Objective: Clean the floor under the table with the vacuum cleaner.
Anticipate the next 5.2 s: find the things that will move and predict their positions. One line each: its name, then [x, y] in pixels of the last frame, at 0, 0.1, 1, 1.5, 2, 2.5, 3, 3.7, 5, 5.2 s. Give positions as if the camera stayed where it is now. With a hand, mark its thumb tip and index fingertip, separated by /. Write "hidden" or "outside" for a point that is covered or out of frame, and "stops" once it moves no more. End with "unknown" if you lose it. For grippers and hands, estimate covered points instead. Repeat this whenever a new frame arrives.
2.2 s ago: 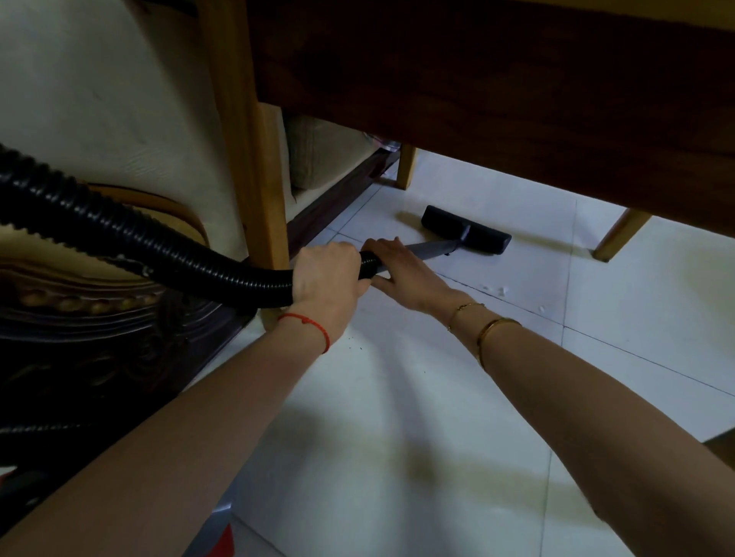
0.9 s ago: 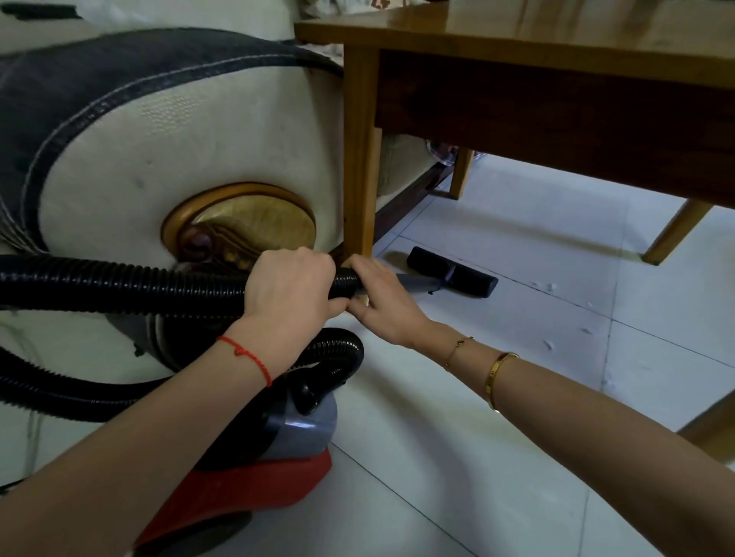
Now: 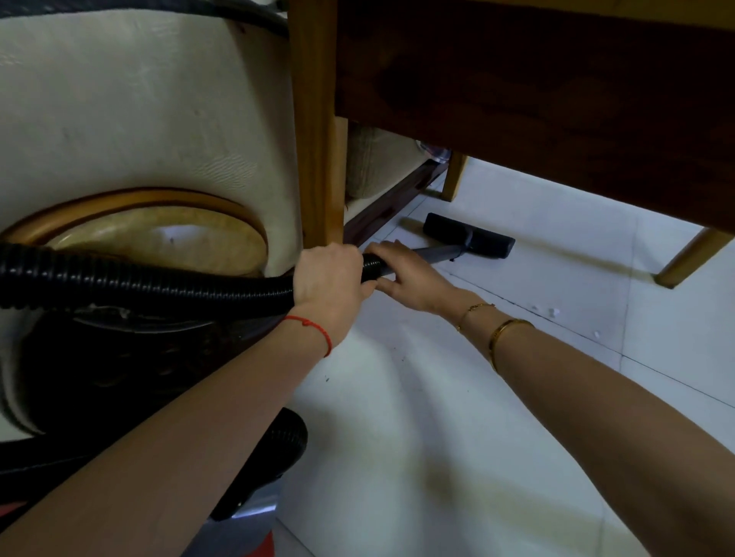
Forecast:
vacuum wand with black hose and floor head: [430, 254] [432, 247] [419, 292] [403, 381] [476, 413] [554, 350] [582, 341] [463, 403] [536, 296] [533, 294]
left hand: [371, 274]/[343, 261] [377, 267]/[350, 253] [334, 304]/[302, 276] [294, 385]/[254, 346] [362, 405]/[322, 362] [472, 354]/[438, 325] [499, 341]/[467, 318] [353, 414]/[308, 371] [476, 312]/[448, 297] [471, 311]/[444, 297]
right hand: [361, 277]/[367, 267] [363, 270]/[366, 257] [331, 308]/[332, 288] [287, 373]/[303, 350] [346, 394]/[363, 379] [459, 352]/[463, 340] [486, 341]/[488, 326] [348, 394]/[351, 370] [465, 313]/[464, 296] [463, 313]/[459, 297]

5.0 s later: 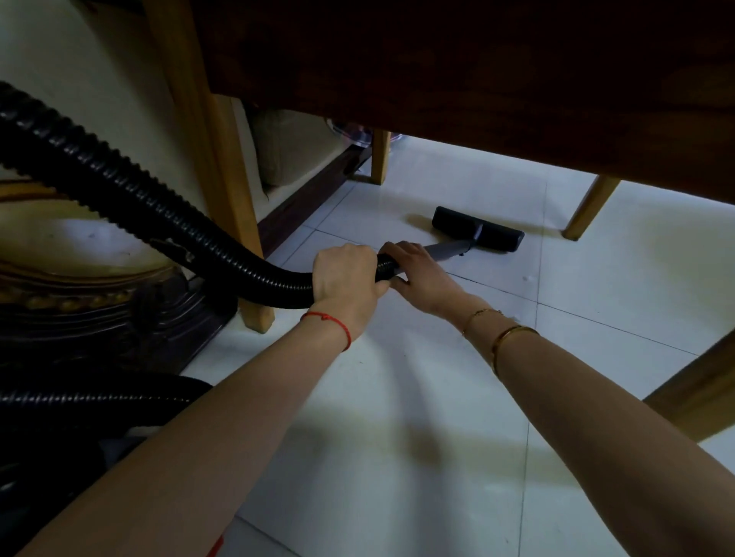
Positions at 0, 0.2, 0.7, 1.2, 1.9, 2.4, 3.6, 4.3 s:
vacuum wand with black hose and floor head: [438, 250] [436, 249] [369, 280] [274, 339] [290, 292] [347, 233] [297, 278] [214, 325]
left hand: [385, 272]/[359, 262] [381, 272]/[355, 262] [299, 308]/[262, 295] [160, 372]/[110, 345] [168, 332]/[137, 308] [261, 262]/[241, 247] [190, 306]/[161, 283] [64, 371]/[9, 349]
right hand: [382, 277]/[379, 262] [380, 277]/[376, 263] [308, 313]/[301, 294] [164, 368]/[180, 348] [198, 332]/[195, 312] [282, 264]/[284, 242] [226, 303]/[223, 287] [112, 364]/[114, 340]

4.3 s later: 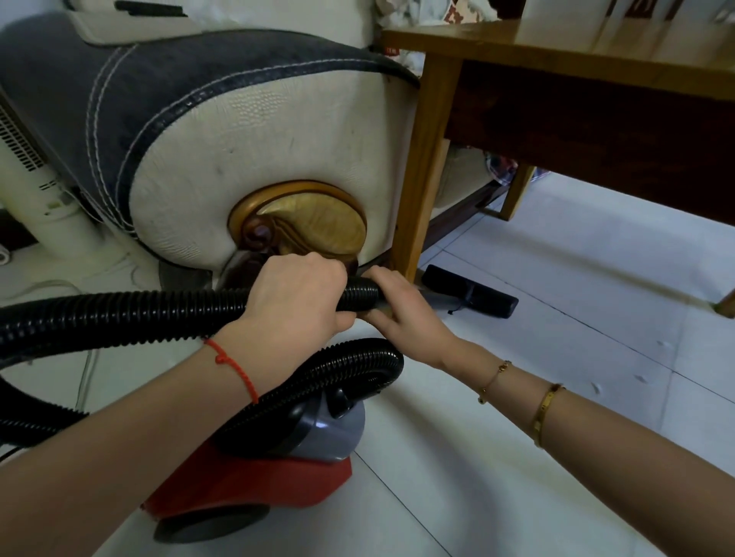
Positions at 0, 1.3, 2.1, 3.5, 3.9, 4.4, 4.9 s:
vacuum wand with black hose and floor head: [434, 300] [508, 239] [515, 290] [606, 288] [593, 291] [525, 307] [502, 323]
left hand: [356, 303]/[332, 282] [462, 248]/[448, 237] [441, 284]/[425, 261] [534, 286]/[519, 267] [523, 288]/[506, 268] [447, 298]/[428, 275] [420, 304]/[398, 273]
right hand: [354, 310]/[358, 295] [459, 256]/[461, 245] [443, 289]/[449, 280] [536, 291]/[538, 277] [522, 292]/[529, 283] [454, 304]/[454, 292] [421, 308]/[427, 297]

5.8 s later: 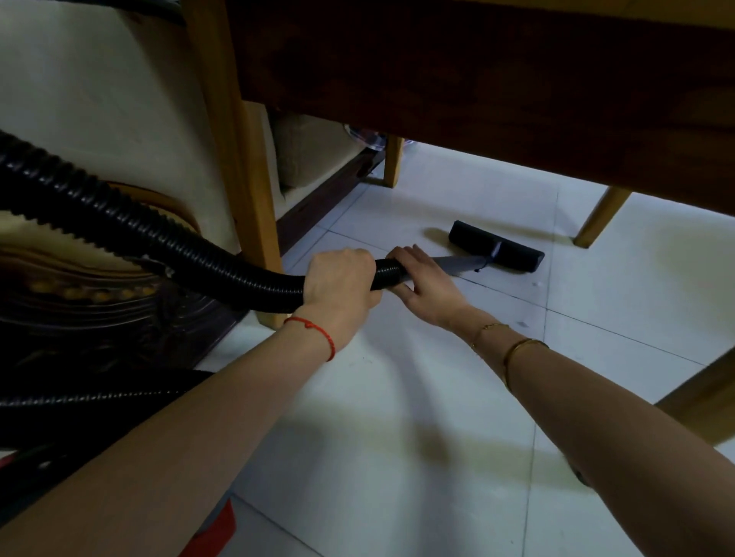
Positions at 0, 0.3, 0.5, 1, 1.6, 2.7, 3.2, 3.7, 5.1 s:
vacuum wand with black hose and floor head: [448, 264] [446, 258] [435, 264] [390, 295] [408, 307] [483, 294] [389, 310] [401, 301] [442, 269]
left hand: [371, 277]/[355, 264] [372, 273]/[355, 258] [357, 280]/[339, 265] [290, 314]/[265, 285] [299, 318]/[280, 290] [391, 291]/[375, 271] [284, 320]/[257, 290] [306, 315]/[285, 290] [365, 278]/[348, 259]
right hand: [386, 280]/[388, 269] [383, 273]/[387, 264] [371, 282]/[375, 271] [305, 305]/[312, 293] [323, 313]/[330, 298] [403, 297]/[410, 284] [295, 315]/[305, 300] [323, 311]/[329, 300] [375, 283]/[381, 272]

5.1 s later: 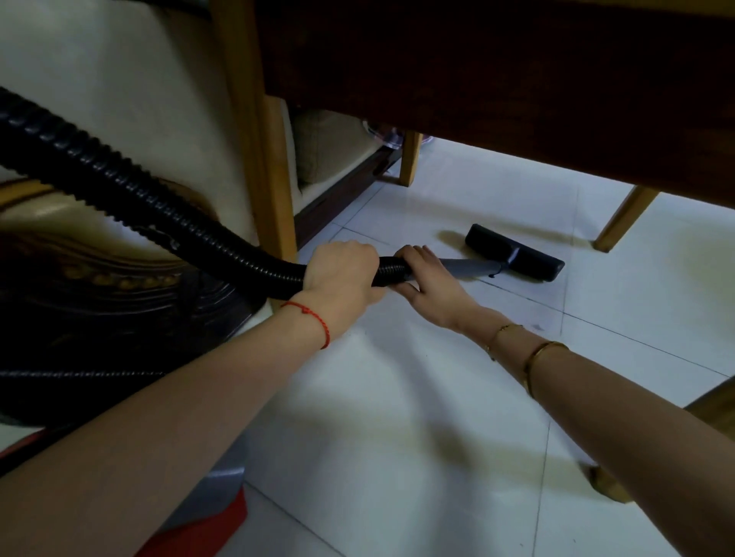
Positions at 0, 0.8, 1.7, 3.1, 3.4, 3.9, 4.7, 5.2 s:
vacuum wand with black hose and floor head: [457, 268] [371, 245] [222, 73] outside outside hidden outside hidden
left hand: [380, 275]/[363, 255] [196, 249]/[178, 221] unknown
right hand: [389, 280]/[395, 269] [235, 312]/[252, 271] unknown

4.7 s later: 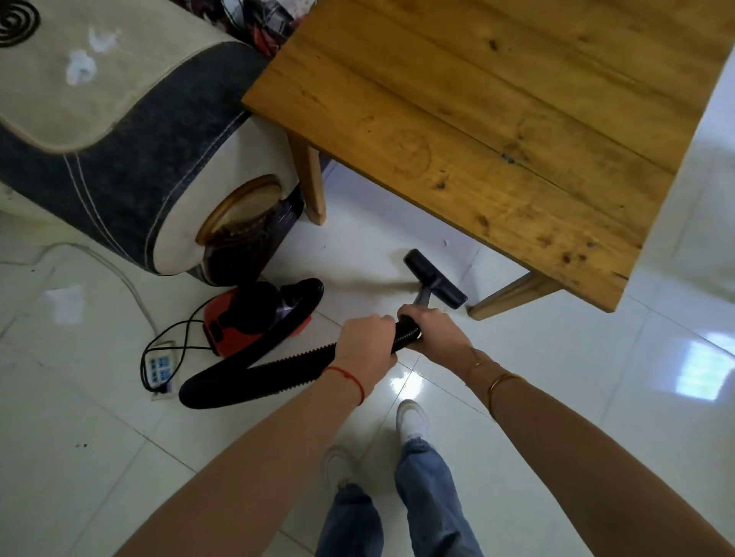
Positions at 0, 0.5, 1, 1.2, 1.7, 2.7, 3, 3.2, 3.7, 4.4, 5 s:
vacuum wand with black hose and floor head: [420, 302] [404, 307] [409, 276] [401, 258] [355, 290] [446, 463] [533, 479] [592, 473] [691, 403] [723, 342] [701, 252]
red and grey vacuum canister: [250, 317] [250, 317] [250, 317] [250, 317] [250, 317] [250, 317] [250, 317] [250, 317] [584, 456] [639, 389] [624, 294]
left hand: [390, 338]/[385, 322] [362, 349]/[357, 339] [363, 315]/[354, 306] [364, 300]/[354, 293] [320, 341]/[313, 335] [407, 519]/[406, 514] [500, 533]/[502, 523] [570, 528]/[573, 523] [691, 456]/[682, 442] [724, 392]/[715, 384] [704, 299]/[694, 294]
right hand: [402, 341]/[404, 326] [374, 350]/[375, 337] [376, 313]/[374, 302] [377, 299]/[372, 288] [341, 336]/[337, 325] [419, 494]/[421, 478] [495, 504]/[496, 489] [552, 502]/[552, 485] [654, 435]/[651, 421] [685, 379]/[680, 365] [672, 292]/[667, 280]

